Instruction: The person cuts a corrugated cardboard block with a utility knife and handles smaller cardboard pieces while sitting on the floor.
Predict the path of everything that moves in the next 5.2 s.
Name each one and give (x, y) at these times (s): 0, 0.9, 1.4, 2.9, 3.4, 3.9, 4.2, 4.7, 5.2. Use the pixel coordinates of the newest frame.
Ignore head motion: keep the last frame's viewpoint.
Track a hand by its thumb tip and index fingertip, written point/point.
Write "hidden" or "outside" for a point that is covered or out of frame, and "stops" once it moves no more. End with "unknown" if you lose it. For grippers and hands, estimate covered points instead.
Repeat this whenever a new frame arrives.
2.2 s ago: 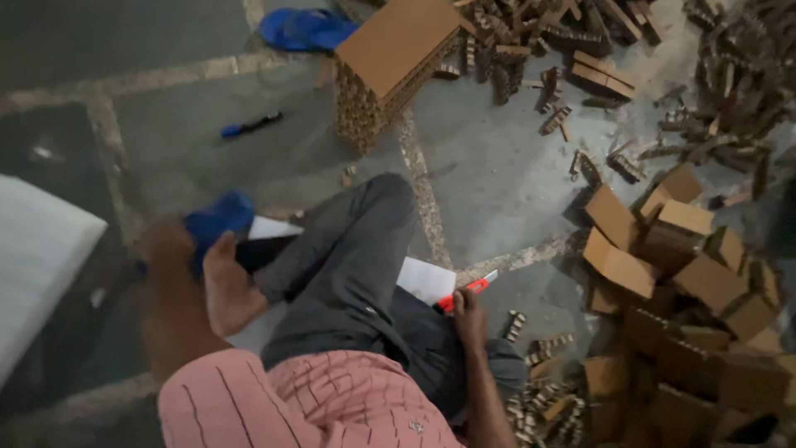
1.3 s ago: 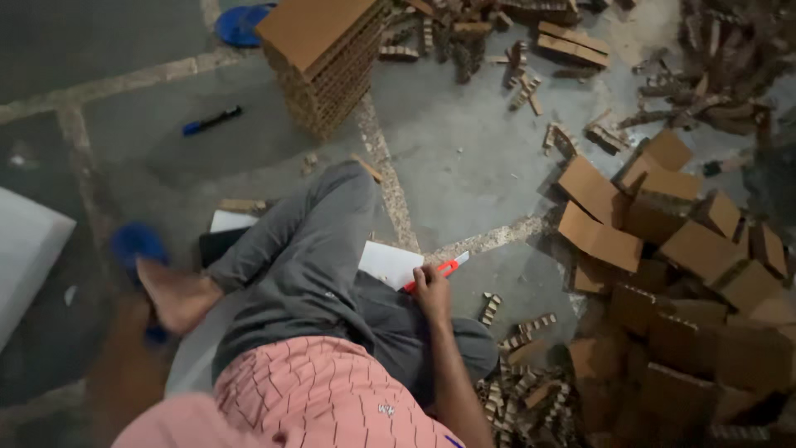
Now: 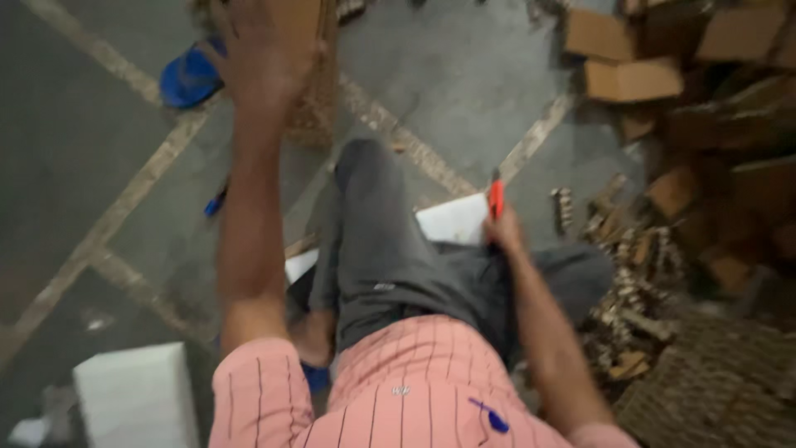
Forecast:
orange utility knife: (496, 199) (524, 217) (523, 220) (486, 166) (487, 166) (495, 227) (519, 221) stops
honeycomb cardboard piece: (289, 37) (489, 153) (485, 176) (467, 160) (467, 157) (467, 159) (468, 176) (496, 214) (501, 227)
left hand: (316, 51)/outside (461, 186)/(474, 136) (453, 167)/(467, 165) (455, 184)/(462, 139) (456, 182)/(463, 138) (459, 176)/(465, 136) (457, 190)/(452, 159) (479, 236)/(485, 202) (487, 246)/(493, 221)
right hand: (488, 215)/(497, 208) (507, 228)/(512, 228) (503, 229)/(509, 226) (474, 184)/(482, 153) (478, 176)/(481, 147) (484, 242)/(494, 212) (500, 217)/(531, 200) (526, 210)/(520, 202) (533, 230)/(526, 214)

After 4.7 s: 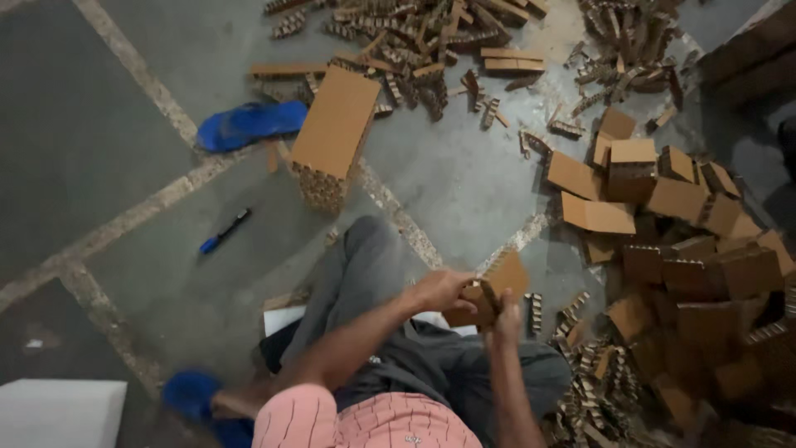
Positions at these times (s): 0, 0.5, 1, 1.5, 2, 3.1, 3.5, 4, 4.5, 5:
orange utility knife: (497, 301) (497, 298) (496, 295) (496, 295) (496, 295) (496, 295) (497, 297) (492, 279) (476, 246) (476, 246)
honeycomb cardboard piece: (488, 292) (494, 304) (490, 322) (489, 307) (501, 304) hidden hidden hidden hidden hidden
honeycomb cardboard piece: (336, 121) (336, 121) (336, 121) (336, 121) (336, 121) (336, 121) (417, 120) (463, 238) stops
left hand: (475, 310)/(480, 281) (483, 319)/(488, 298) (478, 329)/(491, 318) (484, 324)/(499, 304) (487, 319)/(498, 299) (394, 162)/(370, 125) (405, 160)/(386, 112) (446, 258)/(456, 232) (453, 245)/(458, 229) (453, 245)/(459, 226)
right hand: (511, 292)/(505, 285) (519, 310)/(512, 296) (511, 314)/(511, 306) (502, 308)/(503, 304) (569, 318)/(572, 319) (516, 280)/(527, 289) (485, 304)/(498, 296) (487, 294)/(503, 276) (472, 268)/(479, 243) (472, 264)/(481, 239)

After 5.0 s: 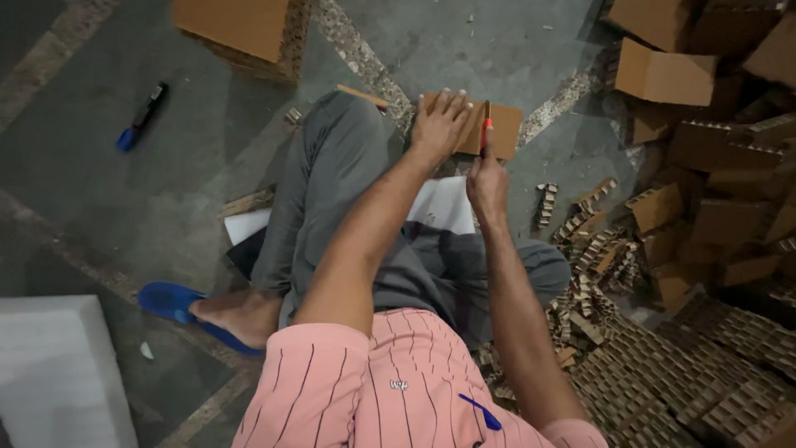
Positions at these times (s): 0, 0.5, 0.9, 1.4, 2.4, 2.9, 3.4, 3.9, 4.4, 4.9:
orange utility knife: (486, 131) (479, 154) (504, 196) (511, 198) (535, 203) (535, 203) (535, 203) (535, 203) (509, 190) (539, 192)
honeycomb cardboard piece: (470, 126) (473, 123) (462, 125) (487, 180) (485, 206) (490, 221) (495, 190) hidden hidden hidden
honeycomb cardboard piece: (231, 22) (231, 22) (231, 22) (231, 22) (231, 22) (231, 22) (231, 22) (231, 22) outside (485, 129)
left hand: (458, 129)/(468, 102) (452, 133)/(470, 100) (452, 141)/(459, 104) (474, 198)/(473, 169) (484, 235)/(485, 209) (477, 245)/(493, 224) (481, 220)/(499, 198) (464, 150)/(464, 107) outside (453, 147)/(473, 89)
right hand: (478, 159)/(494, 127) (475, 181)/(483, 148) (487, 205)/(513, 184) (505, 178)/(518, 164) (498, 220)/(508, 209) (531, 212)/(531, 210) (547, 216)/(528, 207) (667, 186)/(669, 183) (490, 196)/(515, 184) (516, 194)/(533, 185)

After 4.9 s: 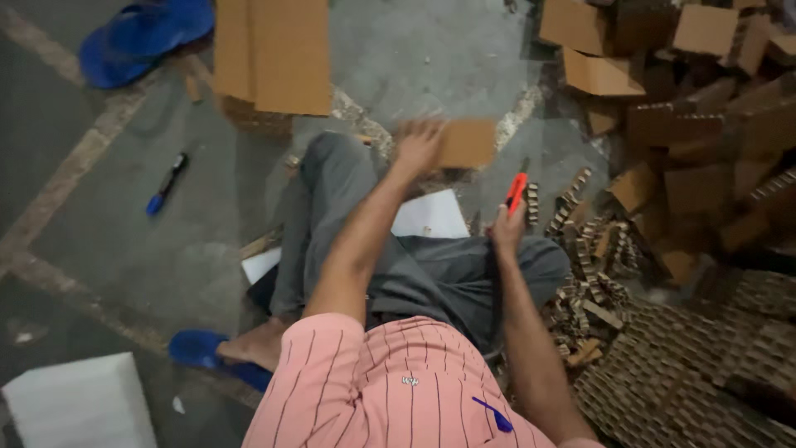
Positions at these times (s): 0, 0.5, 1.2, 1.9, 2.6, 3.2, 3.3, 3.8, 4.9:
orange utility knife: (516, 193) (474, 175) (458, 172) (451, 135) (445, 141) (493, 207) (490, 213) hidden (493, 199)
honeycomb cardboard piece: (450, 143) (450, 148) (443, 148) (446, 144) (447, 143) (436, 154) (440, 163) (475, 202) (468, 221)
left hand: (435, 170)/(442, 117) (427, 167)/(436, 134) (429, 168)/(431, 127) (434, 171)/(441, 126) (436, 168)/(442, 125) (427, 175)/(425, 131) (434, 174)/(424, 149) (462, 228)/(459, 204) (464, 245)/(474, 226)
right hand: (502, 203)/(516, 192) (469, 202)/(483, 177) (456, 196)/(471, 168) (454, 171)/(462, 140) (456, 170)/(457, 142) (486, 198)/(501, 181) (492, 194)/(504, 182) (506, 202)/(486, 192) (480, 220)/(482, 220)

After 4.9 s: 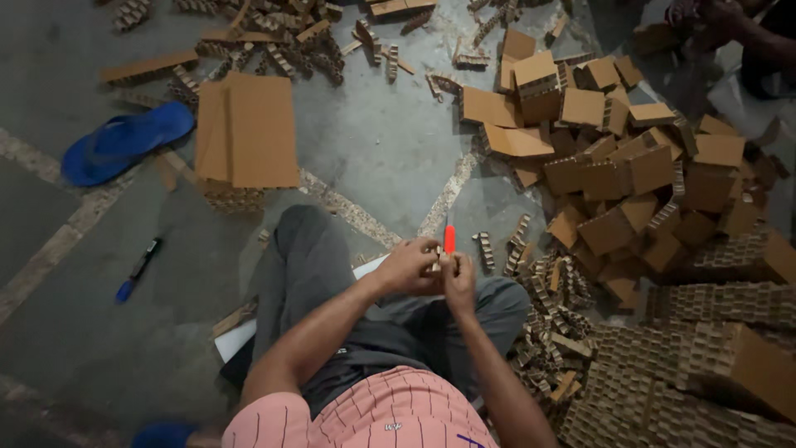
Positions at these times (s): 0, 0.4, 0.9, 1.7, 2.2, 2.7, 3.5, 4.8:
honeycomb cardboard piece: (435, 261) (445, 256) (456, 247) (439, 267) (439, 258) (449, 259) (444, 260) hidden
left hand: (435, 282)/(441, 263) (439, 269)/(441, 244) (433, 267)/(441, 249) (422, 261)/(423, 242) (429, 250)/(426, 231) (426, 246)/(435, 236) (420, 232)/(431, 244) (302, 149)/(244, 111)
right hand: (446, 260)/(448, 260) (524, 241)/(528, 246) (487, 250)/(475, 243) (456, 288)/(458, 268) (447, 280)/(450, 251) (470, 268)/(471, 258) (461, 256)/(457, 254) (435, 261)/(445, 245)

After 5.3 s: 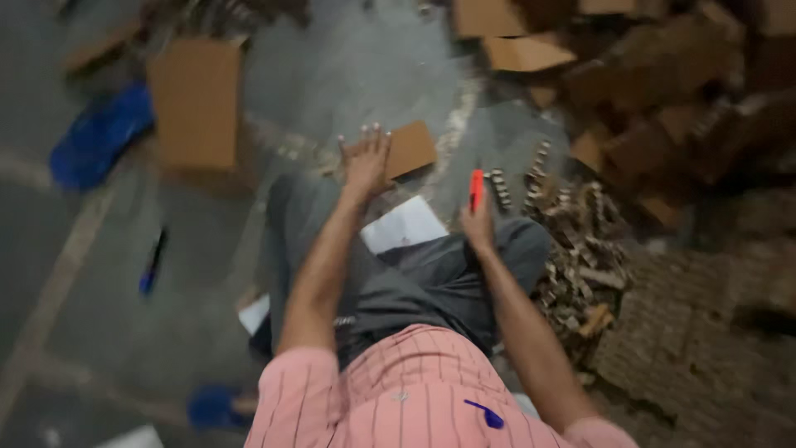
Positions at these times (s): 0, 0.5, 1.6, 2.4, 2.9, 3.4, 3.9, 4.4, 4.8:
orange utility knife: (478, 190) (455, 190) (399, 163) (391, 147) (405, 185) (447, 199) (438, 230) hidden hidden
honeycomb cardboard piece: (392, 154) (389, 157) (398, 159) (400, 156) (401, 155) (399, 166) (443, 183) (449, 193) (449, 203)
left hand: (389, 186)/(383, 129) (376, 185)/(372, 139) (389, 179)/(383, 142) (391, 175)/(383, 135) (393, 181)/(384, 136) (392, 178)/(376, 158) (423, 213)/(412, 184) (431, 207)/(425, 187) (438, 224)/(435, 195)
right hand: (465, 202)/(483, 179) (457, 208)/(469, 183) (413, 191)/(412, 158) (407, 176)/(405, 146) (425, 203)/(414, 176) (446, 197)/(457, 177) (452, 185)/(451, 174) (477, 191)/(476, 177) (482, 196)/(469, 193)

